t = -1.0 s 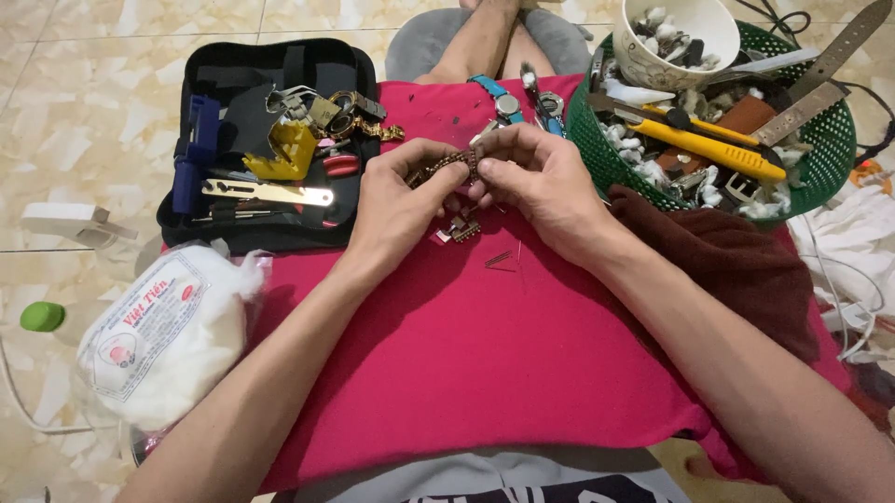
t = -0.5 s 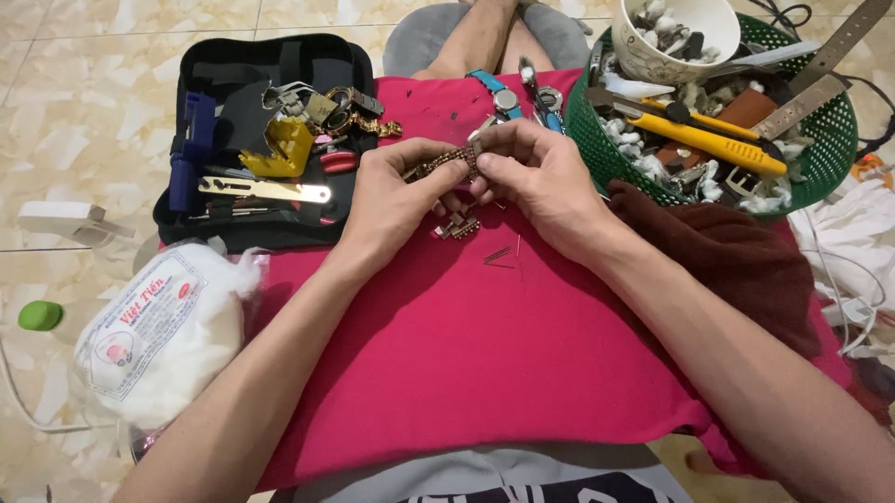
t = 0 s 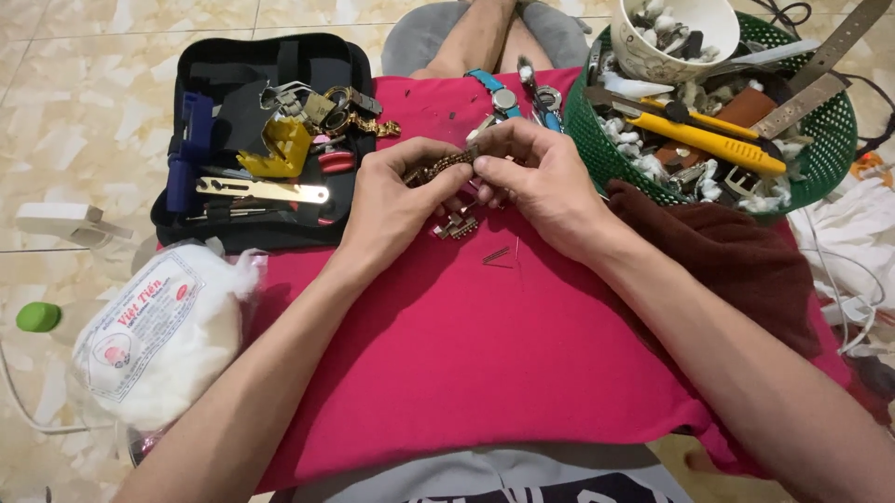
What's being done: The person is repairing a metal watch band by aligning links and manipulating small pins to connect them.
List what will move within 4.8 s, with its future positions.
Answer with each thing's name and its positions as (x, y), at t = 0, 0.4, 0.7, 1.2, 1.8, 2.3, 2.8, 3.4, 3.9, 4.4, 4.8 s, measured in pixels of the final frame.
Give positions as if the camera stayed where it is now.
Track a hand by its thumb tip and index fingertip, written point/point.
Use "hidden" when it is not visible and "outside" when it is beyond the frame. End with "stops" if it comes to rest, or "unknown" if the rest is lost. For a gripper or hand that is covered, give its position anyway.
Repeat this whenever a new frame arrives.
bronze metal link watch band: (441, 165) (420, 156) (414, 156) (427, 168) (433, 176) (435, 180) (444, 191) stops
short metal band section with clasp: (456, 226) (456, 226) (447, 211) (470, 175) (467, 172) stops
thin metal link pin: (496, 253) (496, 253) (496, 253) (496, 253) (488, 256) (483, 213) (479, 169) (481, 170) (480, 169) (477, 169) hidden
left hand: (465, 176)/(463, 160) (443, 158)/(444, 145) (437, 154)/(439, 145) (451, 169)/(453, 156) (463, 178)/(460, 166) (466, 183)/(468, 167) (477, 194)/(481, 175) (482, 201)/(476, 183) (478, 201)/(475, 181) stops
right hand: (477, 163)/(471, 143) (474, 191)/(469, 169) (462, 210)/(460, 196) (491, 181)/(484, 177) (501, 258)/(505, 255) (489, 202)/(475, 194) (494, 173)/(486, 160) (496, 179)/(496, 159) (497, 177)/(497, 157) (495, 179)/(485, 162) (493, 185)/(483, 179)

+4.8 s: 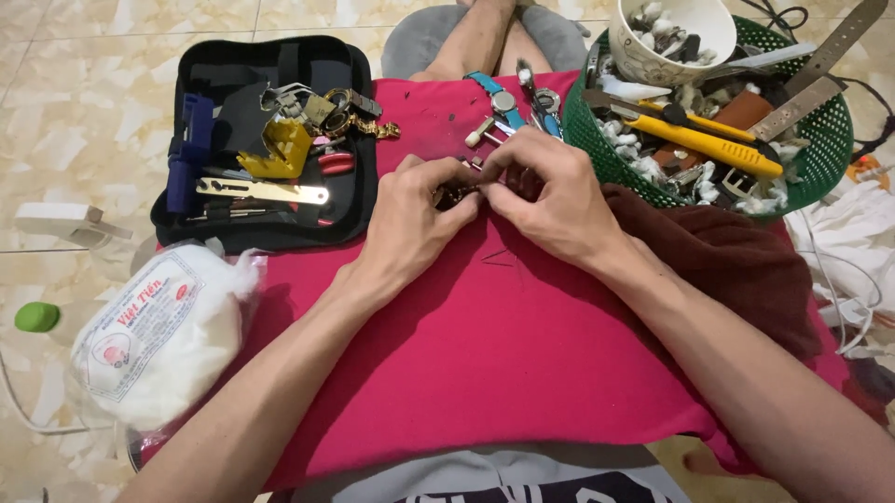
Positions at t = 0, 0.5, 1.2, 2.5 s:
small watchmaker's hammer: (491, 138) (502, 145) (491, 158) (493, 173)
left hand: (476, 199)/(479, 184) (466, 196)/(467, 180) (465, 193)/(461, 180) (462, 193)/(459, 178)
right hand: (495, 184)/(485, 178) (516, 158)/(518, 149) (515, 165)/(510, 164) (521, 175)/(519, 174)

